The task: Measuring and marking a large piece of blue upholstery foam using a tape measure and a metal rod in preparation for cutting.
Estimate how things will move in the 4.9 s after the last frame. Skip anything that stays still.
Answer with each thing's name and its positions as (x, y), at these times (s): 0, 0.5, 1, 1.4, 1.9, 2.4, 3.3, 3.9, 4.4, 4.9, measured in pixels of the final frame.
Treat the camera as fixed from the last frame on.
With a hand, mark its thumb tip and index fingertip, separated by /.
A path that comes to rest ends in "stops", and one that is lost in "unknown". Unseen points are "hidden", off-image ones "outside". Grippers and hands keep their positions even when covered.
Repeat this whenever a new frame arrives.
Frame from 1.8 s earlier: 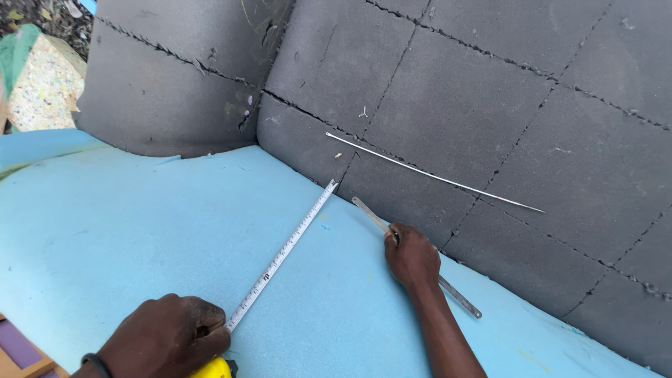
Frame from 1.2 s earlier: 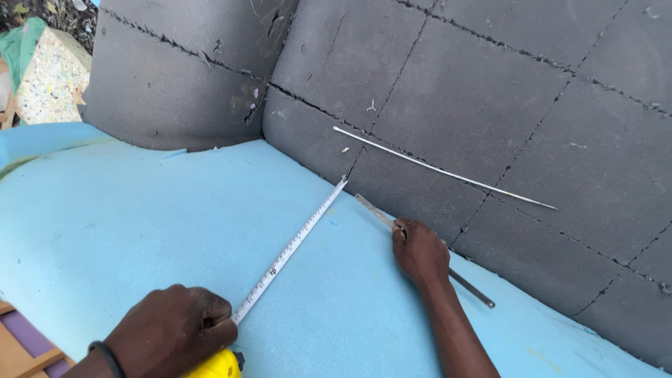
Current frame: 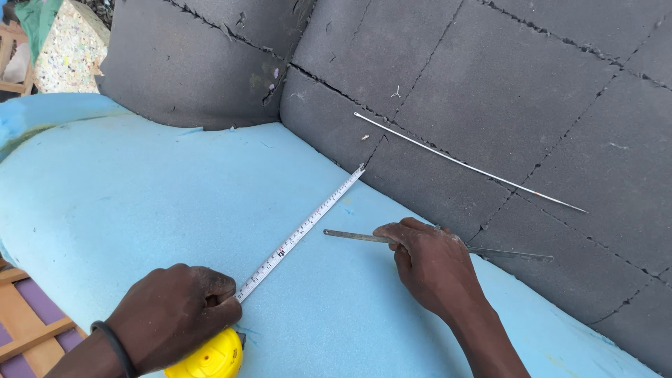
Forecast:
yellow tape measure: (210, 356) (210, 356) (210, 350) (211, 349) (212, 349) (211, 350) (205, 345) (165, 352) outside outside
flat metal hacksaw blade: (436, 246) (429, 253) (422, 248) (435, 251) (428, 248) (451, 250) (436, 240) (452, 259) (513, 364) outside
left hand: (234, 302)/(206, 324) (233, 305)/(204, 320) (233, 303)/(202, 316) (233, 302)/(200, 315) (235, 303)/(202, 317) (235, 303)/(203, 317) (229, 296)/(195, 304) (198, 291)/(168, 319) (178, 341)/(194, 376) (187, 344)/(199, 363)
right hand: (405, 246)/(378, 234) (397, 255)/(359, 234) (386, 251)/(351, 232) (392, 253)/(358, 239) (393, 254)/(353, 235) (408, 252)/(371, 237) (390, 242)/(361, 230) (455, 264)/(417, 246) unknown

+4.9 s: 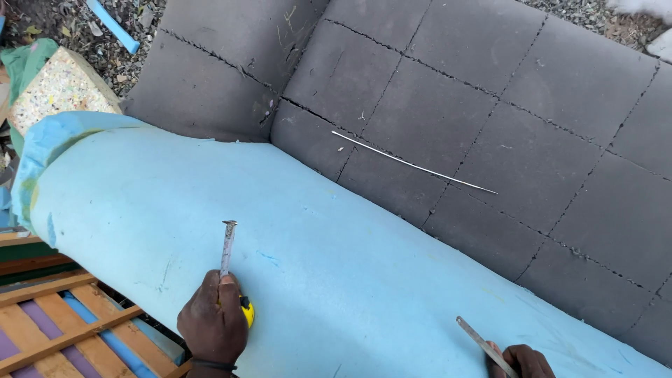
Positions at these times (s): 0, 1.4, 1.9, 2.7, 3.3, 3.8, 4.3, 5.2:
yellow tape measure: (245, 311) (248, 297) (243, 285) (241, 281) (239, 285) (236, 282) (232, 283) outside
flat metal hacksaw blade: (502, 362) (433, 370) (395, 349) outside outside outside outside outside
left hand: (224, 278)/(231, 297) (231, 280)/(240, 274) (241, 273)/(241, 262) (239, 270)/(244, 268) (234, 275)/(243, 277) (233, 274)/(238, 266) (227, 274)/(236, 270) outside/(418, 368)
right hand: (487, 344)/(501, 362) (388, 340)/(395, 318) (364, 341)/(333, 299) unknown

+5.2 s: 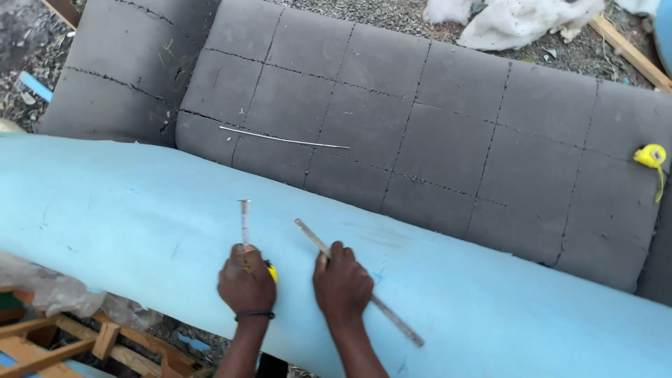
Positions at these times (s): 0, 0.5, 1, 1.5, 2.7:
yellow tape measure: (267, 272) (261, 262) (271, 261) stops
flat metal hacksaw blade: (358, 281) (460, 277) (436, 261) (427, 258) (428, 257)
left hand: (248, 249)/(249, 250) (258, 250)/(263, 252) (265, 248)/(266, 252) stops
right hand: (324, 255)/(334, 255) (418, 253)/(432, 267) (412, 249)/(426, 264) stops

